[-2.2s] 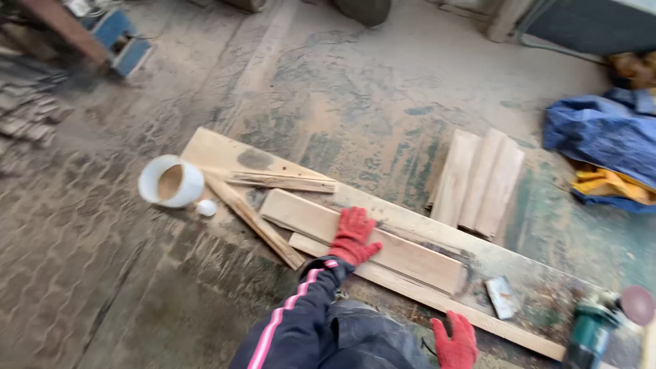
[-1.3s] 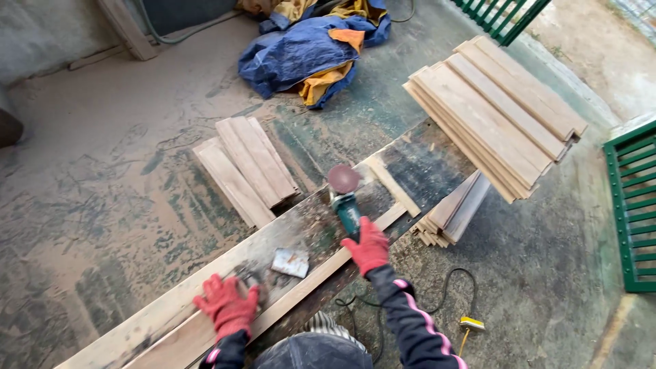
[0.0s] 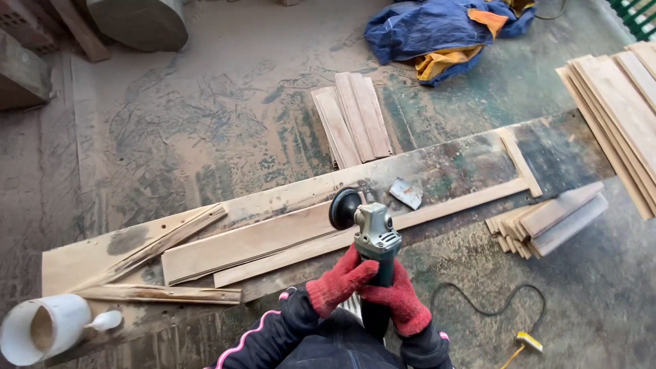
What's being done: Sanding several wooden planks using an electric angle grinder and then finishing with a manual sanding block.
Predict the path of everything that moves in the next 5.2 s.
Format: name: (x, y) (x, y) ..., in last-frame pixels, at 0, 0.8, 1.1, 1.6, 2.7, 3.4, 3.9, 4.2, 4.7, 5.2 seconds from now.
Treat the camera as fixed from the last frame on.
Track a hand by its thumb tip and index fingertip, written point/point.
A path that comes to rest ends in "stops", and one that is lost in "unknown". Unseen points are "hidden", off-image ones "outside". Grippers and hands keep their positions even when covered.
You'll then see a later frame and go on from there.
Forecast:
teal electric angle grinder: (377, 256) (393, 299) (424, 317) (385, 299) (270, 264) (220, 266) (245, 254) (278, 237) (241, 260) (204, 280)
left hand: (373, 269)/(381, 239) outside/(389, 336) outside/(439, 356) (416, 340)/(411, 309) (300, 271)/(295, 263) (252, 260)/(252, 261) (275, 251)/(272, 252) (307, 238)/(303, 237) (276, 260)/(269, 255) (241, 277)/(236, 270)
right hand: (365, 295)/(366, 261) (369, 334)/(406, 272) (394, 333)/(424, 288) (415, 324)/(406, 272) (277, 312)/(295, 290) (229, 317)/(244, 283) (256, 303)/(269, 276) (291, 285)/(303, 267) (248, 307)/(262, 284) (204, 330)/(223, 303)

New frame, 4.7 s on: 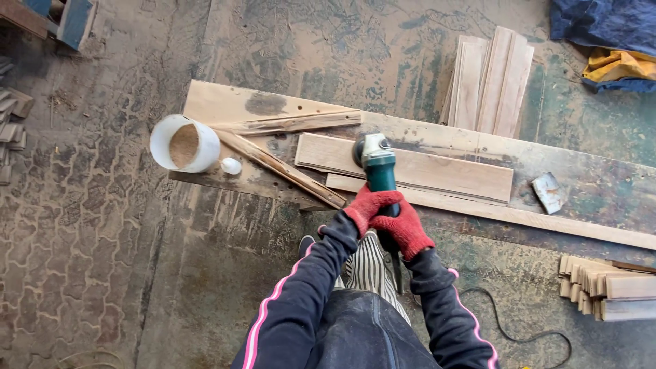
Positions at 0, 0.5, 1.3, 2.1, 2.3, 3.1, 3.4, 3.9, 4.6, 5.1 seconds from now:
teal electric angle grinder: (380, 176) (344, 175) (330, 172) (343, 176) (386, 188) (361, 179) (323, 172) (383, 178) (366, 183) (324, 187)
left hand: (398, 194)/(385, 184) (362, 191)/(351, 180) (348, 188)/(335, 180) (362, 194)/(350, 182) (405, 208)/(391, 190) (381, 199)/(367, 184) (343, 186)/(330, 177) (400, 200)/(387, 185) (387, 207)/(372, 190) (347, 204)/(333, 195)
right hand: (366, 222)/(382, 209) (326, 220)/(343, 205) (319, 224)/(336, 206) (331, 227)/(347, 209) (363, 233)/(379, 218) (346, 228)/(361, 213) (316, 226)/(331, 207) (363, 224)/(378, 216) (350, 233)/(365, 220) (313, 245)/(330, 226)

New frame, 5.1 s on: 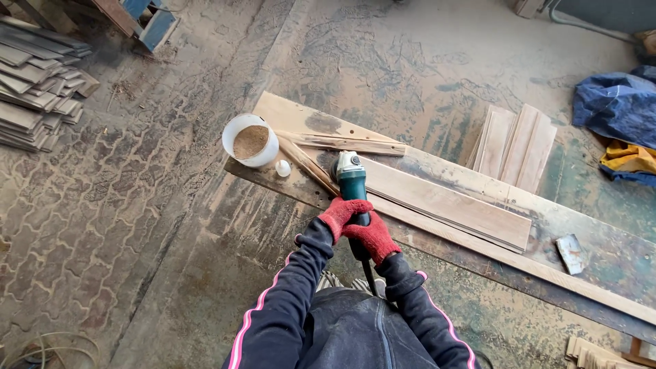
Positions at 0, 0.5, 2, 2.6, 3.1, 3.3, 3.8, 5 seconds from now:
teal electric angle grinder: (353, 186) (408, 192) (429, 198) (403, 193) (370, 186) (407, 193) (426, 194) (434, 191)
left hand: (369, 206)/(355, 200) (424, 215)/(410, 202) (442, 223)/(429, 209) (419, 215)/(405, 201) (384, 205)/(372, 197) (420, 214)/(408, 202) (434, 213)/(421, 205) (444, 213)/(429, 202)
right hand: (337, 230)/(352, 220) (384, 231)/(398, 229) (398, 232)/(412, 231) (377, 230)/(392, 226) (351, 225)/(369, 217) (381, 229)/(396, 225) (400, 226)/(414, 225) (405, 222)/(419, 220)

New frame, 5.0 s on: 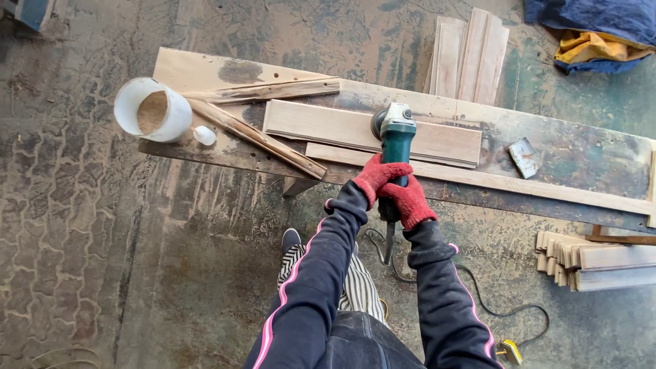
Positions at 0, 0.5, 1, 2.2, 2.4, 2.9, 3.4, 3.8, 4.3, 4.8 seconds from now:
teal electric angle grinder: (396, 147) (312, 140) (333, 147) (320, 161) (370, 163) (347, 151) (310, 148) (400, 155) (385, 158) (388, 163)
left hand: (410, 167)/(395, 157) (328, 158)/(316, 149) (355, 168)/(342, 153) (341, 182)/(329, 167) (388, 186)/(376, 170) (366, 174)/(353, 160) (331, 169)/(318, 157) (417, 180)/(403, 163) (406, 183)/(390, 167) (406, 190)/(391, 172)
right hand: (370, 189)/(385, 182) (300, 187)/(316, 177) (317, 192)/(333, 182) (304, 206)/(318, 191) (347, 204)/(362, 193) (328, 197)/(344, 185) (296, 196)/(314, 182) (378, 196)/(393, 188) (368, 201)/(382, 189) (365, 207)/(378, 198)

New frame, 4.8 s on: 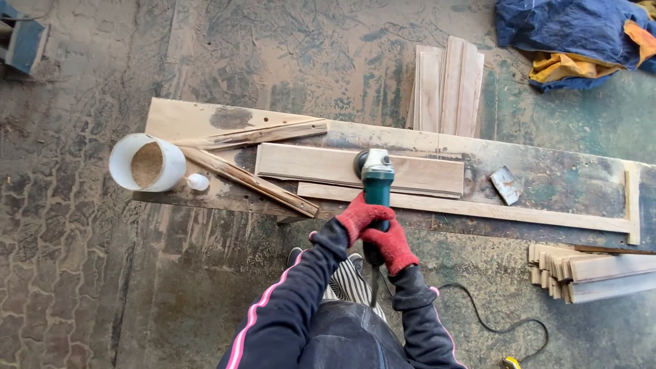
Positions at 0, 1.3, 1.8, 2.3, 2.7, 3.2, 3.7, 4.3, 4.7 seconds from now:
teal electric angle grinder: (377, 190) (369, 184) (335, 185) (360, 196) (492, 282) (536, 319) (527, 290) (525, 283) (520, 288)
light wooden plank: (360, 170) (360, 170) (360, 170) (360, 170) (375, 181) (414, 147) (370, 176) (360, 177) (356, 172)
left hand: (396, 215)/(381, 197) (386, 206)/(376, 193) (355, 203)/(345, 192) (371, 219)/(361, 193) (382, 197)/(374, 159) (403, 167)/(391, 154) (373, 181)/(374, 180) (358, 191)/(353, 203) (385, 180)/(368, 149)
right hand: (356, 233)/(369, 223) (349, 232)/(363, 218) (318, 232)/(334, 217) (343, 224)/(352, 205) (456, 291)/(467, 272) (497, 321)/(506, 303) (494, 310)/(498, 282) (495, 304)/(497, 277) (494, 308)/(495, 282)

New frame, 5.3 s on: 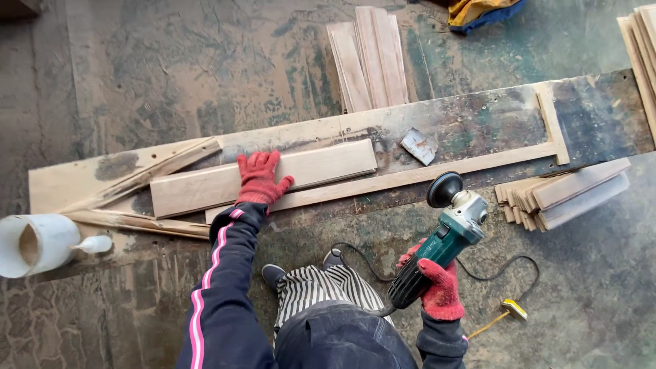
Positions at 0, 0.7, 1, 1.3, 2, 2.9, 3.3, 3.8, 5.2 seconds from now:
teal electric angle grinder: (447, 241) (300, 200) (284, 191) (286, 188) (262, 190) (203, 203) (222, 199) (242, 191) (212, 202)
left hand: (290, 181)/(276, 154) (319, 210)/(315, 196) (304, 212)/(299, 198) (307, 206)/(302, 195) (282, 204)/(281, 197) (227, 213)/(229, 207) (243, 211)/(244, 205) (264, 206)/(262, 199) (240, 211)/(240, 204)
right hand: (423, 268)/(424, 243) (287, 259)/(301, 244) (279, 245)/(295, 230) (278, 240)/(294, 228) (257, 243)/(275, 228) (203, 263)/(221, 238) (220, 257)/(238, 235) (241, 244)/(258, 227) (199, 262)/(222, 234)

